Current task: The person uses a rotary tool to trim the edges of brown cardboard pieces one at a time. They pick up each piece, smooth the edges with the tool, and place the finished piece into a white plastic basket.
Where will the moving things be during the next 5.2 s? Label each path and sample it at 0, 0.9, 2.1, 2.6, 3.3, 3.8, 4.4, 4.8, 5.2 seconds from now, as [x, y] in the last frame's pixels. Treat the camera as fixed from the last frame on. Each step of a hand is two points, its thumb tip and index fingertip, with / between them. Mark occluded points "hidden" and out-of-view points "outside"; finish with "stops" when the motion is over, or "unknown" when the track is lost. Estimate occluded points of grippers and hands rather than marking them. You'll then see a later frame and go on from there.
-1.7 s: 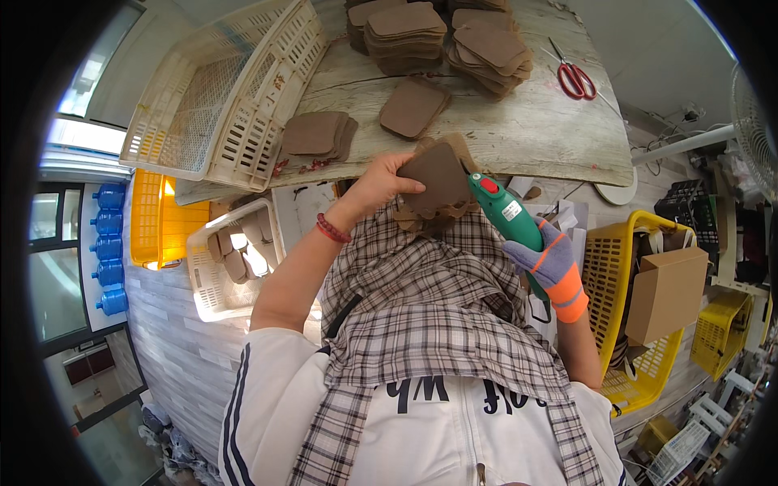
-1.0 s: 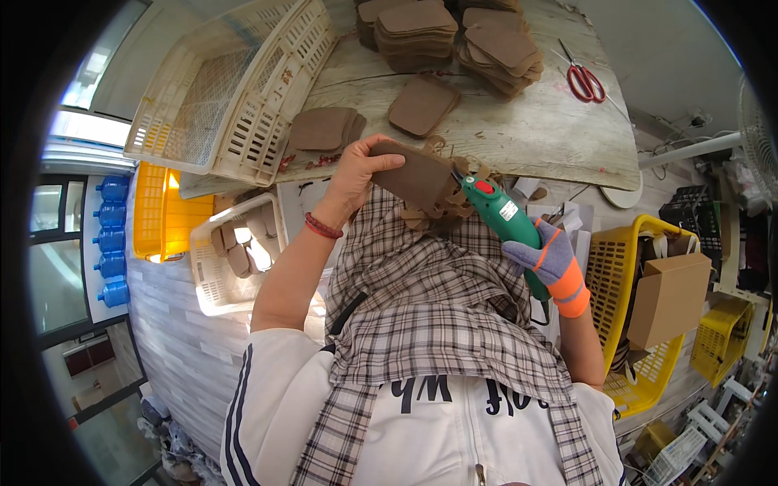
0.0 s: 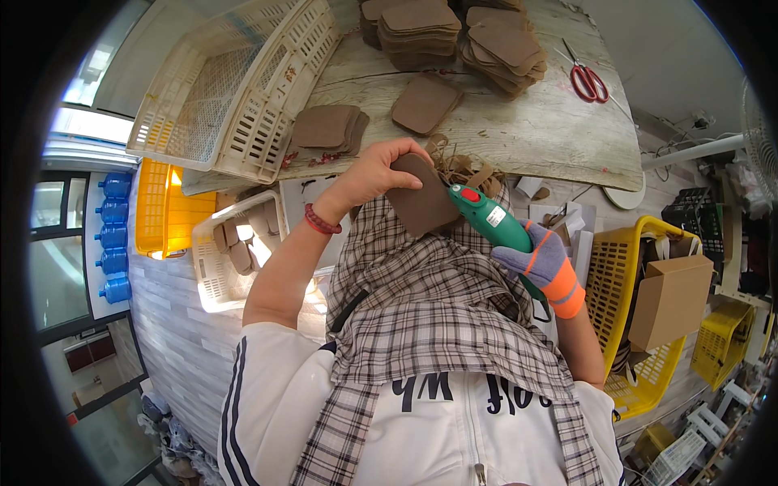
green electric cutter: [492, 222] [509, 212] [512, 200] [526, 195] [539, 192] [543, 205] [520, 211] [515, 218] [502, 224]
brown cardboard piece: [422, 196] [321, 126] stops
brown cardboard piece: [425, 103] [425, 103] [440, 97] [451, 90] [483, 129] [471, 147] [456, 185] [430, 178] [420, 182]
left hand: [418, 186]/[429, 161] [305, 117]/[300, 98] [433, 115]/[413, 106] [455, 109]/[447, 92] [484, 147]/[480, 127] [457, 160]/[460, 135] [442, 192]/[453, 171] [417, 167]/[416, 149] [413, 165]/[416, 150]
right hand: [494, 251]/[503, 235] [507, 237]/[512, 224] [504, 221]/[516, 215] [515, 218]/[523, 209] [529, 213]/[535, 205] [538, 231]/[544, 219] [515, 238]/[525, 224] [514, 247]/[520, 232] [503, 253]/[511, 235]

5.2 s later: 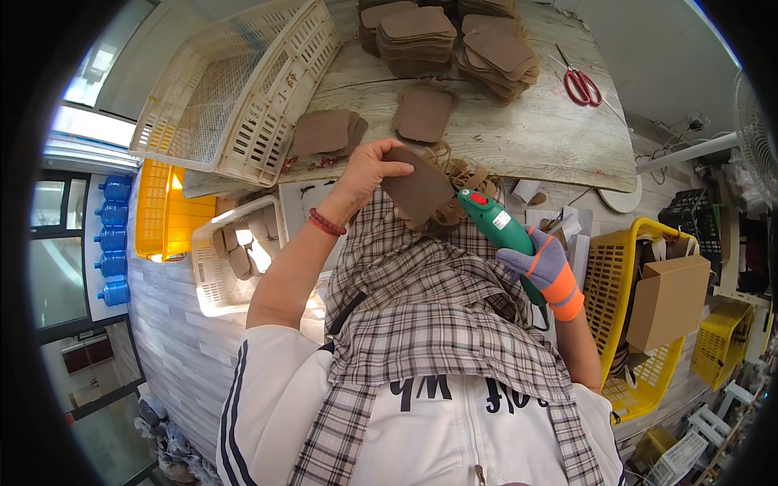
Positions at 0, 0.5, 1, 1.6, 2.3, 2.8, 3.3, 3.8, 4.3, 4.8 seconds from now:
green electric cutter: [497, 226] [489, 225] [483, 211] [511, 212] [518, 201] [528, 192] [536, 188] [550, 188] [522, 215] [518, 214]
brown cardboard piece: [417, 185] [425, 201] [407, 198] [321, 128] stops
brown cardboard piece: [424, 113] [424, 113] [424, 113] [424, 113] [454, 104] [464, 90] [483, 112] [484, 135] [452, 161] [441, 180]
left hand: [410, 169]/[413, 154] [427, 189]/[434, 170] [409, 180]/[418, 145] [418, 124]/[399, 107] [445, 115]/[435, 106] [463, 109]/[452, 96] [481, 130]/[475, 115] [474, 153]/[474, 131] [437, 170]/[443, 150] [429, 178]/[433, 162]
right hand: [499, 254]/[506, 237] [490, 253]/[498, 235] [483, 235]/[488, 219] [508, 233]/[513, 229] [511, 222]/[519, 216] [515, 219]/[524, 209] [525, 212]/[531, 204] [542, 213]/[547, 205] [517, 243]/[527, 227] [514, 242]/[522, 228]

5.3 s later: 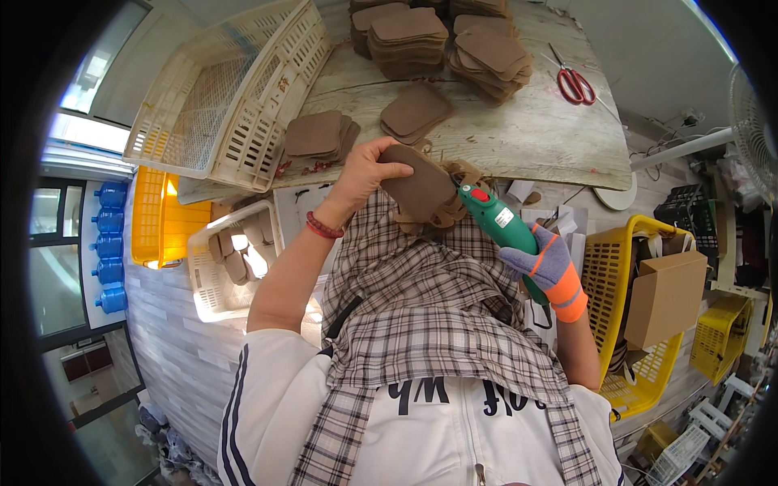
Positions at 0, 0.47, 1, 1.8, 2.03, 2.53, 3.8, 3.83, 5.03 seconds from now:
green electric cutter: [500, 224] [488, 223] [476, 215] [505, 216] [504, 214] [516, 193] [526, 184] [525, 185] [508, 216]
brown cardboard piece: [417, 182] [421, 198] [419, 213] [309, 133] stops
brown cardboard piece: [416, 109] [416, 109] [416, 109] [416, 109] [419, 103] [422, 93] [464, 142] [463, 144] [421, 181]
left hand: [410, 169]/[410, 158] [420, 187]/[422, 175] [421, 203]/[435, 179] [403, 120]/[385, 104] [409, 120]/[391, 105] [431, 113]/[420, 100] [464, 160]/[460, 142] [463, 162]/[460, 143] [407, 175]/[410, 158]
right hand: [501, 253]/[508, 235] [490, 253]/[498, 237] [477, 243]/[485, 225] [502, 235]/[508, 231] [501, 234]/[507, 229] [508, 216]/[514, 206] [516, 208]/[522, 201] [516, 209]/[523, 201] [506, 245]/[512, 230]

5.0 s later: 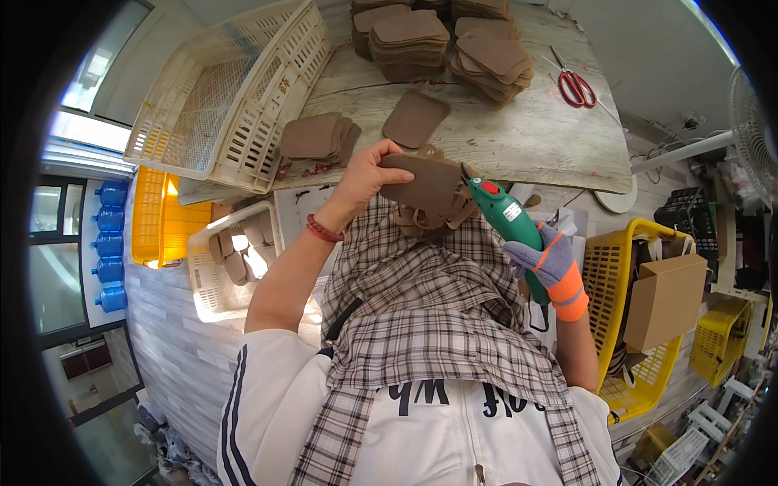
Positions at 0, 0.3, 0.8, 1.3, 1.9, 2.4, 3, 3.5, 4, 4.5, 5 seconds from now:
green electric cutter: [508, 219] [498, 223] [485, 227] [479, 214] [503, 218] [501, 213] [507, 188] [516, 185] [526, 183] [510, 216] [498, 211]
brown cardboard piece: [422, 183] [411, 182] [418, 202] [385, 180] [308, 134] stops
brown cardboard piece: [416, 118] [416, 118] [416, 118] [416, 118] [416, 118] [424, 117] [409, 94] [432, 108] [448, 142] [426, 170] [411, 189]
left hand: [408, 178]/[411, 160] [400, 166]/[402, 152] [417, 187]/[420, 176] [375, 161]/[380, 147] [405, 126]/[389, 115] [417, 131]/[399, 121] [425, 111]/[418, 95] [447, 124]/[439, 105] [449, 157]/[447, 132] [416, 177]/[425, 152] [402, 185]/[409, 168]
right hand: [506, 248]/[512, 233] [498, 251]/[504, 236] [487, 255]/[494, 239] [479, 242]/[484, 225] [500, 240]/[509, 235] [495, 234]/[502, 227] [497, 214]/[507, 204] [505, 211]/[516, 203] [517, 211]/[527, 200] [504, 247]/[513, 227] [494, 243]/[503, 226]

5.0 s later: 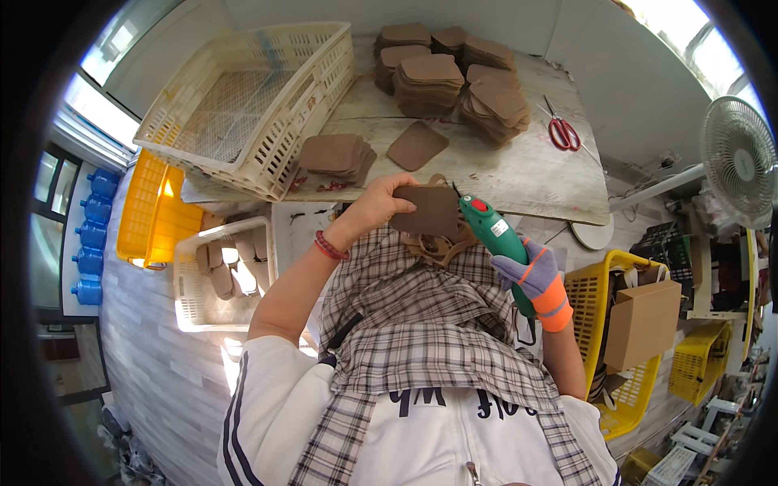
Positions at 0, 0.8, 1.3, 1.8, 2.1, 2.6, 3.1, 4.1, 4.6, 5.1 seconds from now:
green electric cutter: [496, 234] [476, 244] [491, 231] [499, 237] [501, 242] [504, 224] [513, 217] [521, 232] [503, 235] [496, 244]
brown cardboard piece: [424, 210] [419, 224] [353, 160] [332, 148] [342, 146] [379, 200] stops
brown cardboard piece: [417, 146] [417, 146] [417, 146] [417, 146] [441, 142] [464, 130] [479, 133] [466, 177] [453, 213] [424, 208]
left hand: [413, 208]/[419, 193] [418, 212]/[421, 198] [345, 150]/[342, 127] [408, 155]/[394, 138] [413, 157]/[396, 144] [434, 149]/[430, 138] [460, 153]/[454, 141] [442, 192]/[445, 175] [431, 223]/[439, 204] [409, 199]/[410, 190]
right hand: [493, 261]/[499, 249] [478, 269]/[485, 256] [488, 254]/[492, 242] [497, 258]/[501, 253] [500, 261]/[503, 258] [498, 243]/[503, 240] [505, 238]/[510, 234] [517, 255]/[523, 246] [499, 261]/[506, 249] [497, 270]/[501, 258]

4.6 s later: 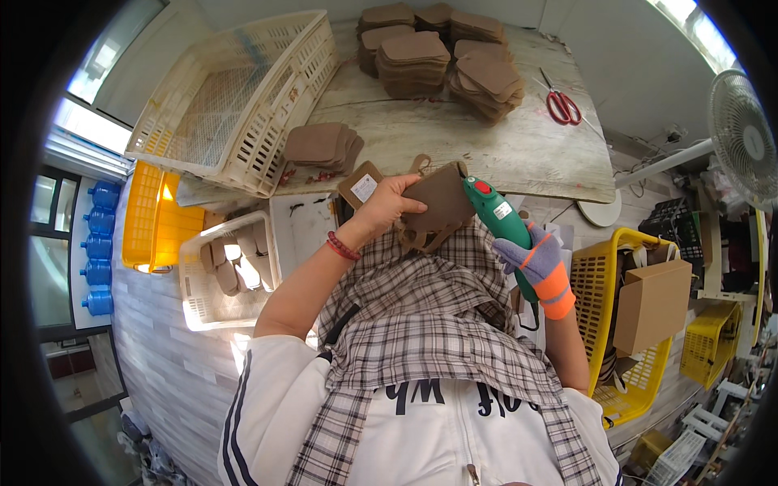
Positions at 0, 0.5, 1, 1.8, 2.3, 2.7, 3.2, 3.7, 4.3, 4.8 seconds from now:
green electric cutter: [500, 217] [493, 227] [484, 236] [468, 224] [500, 228] stops
brown cardboard piece: [362, 187] [362, 187] [362, 187] [362, 187] [362, 187] [375, 187] [315, 135] stops
brown cardboard piece: [439, 198] [408, 195] [409, 204] [384, 207] [316, 142] [316, 142] hidden hidden hidden hidden
stack of brown cardboard pieces: [413, 60] [413, 60] [413, 60] [413, 60] [413, 60] [413, 60] [413, 60] [413, 60] [413, 60] [421, 101]
left hand: [424, 207]/[432, 187] [398, 184]/[399, 175] [403, 189]/[405, 181] [373, 189]/[378, 176] [327, 158]/[343, 136] [363, 205]/[383, 191] [307, 143]/[306, 145] [318, 135]/[308, 147] [406, 56]/[395, 37] [413, 127]/[413, 91]
right hand: [496, 246]/[504, 231] [493, 254]/[499, 241] [486, 263]/[493, 248] [468, 249]/[473, 234] [500, 249]/[504, 238] [498, 255]/[503, 246] stops

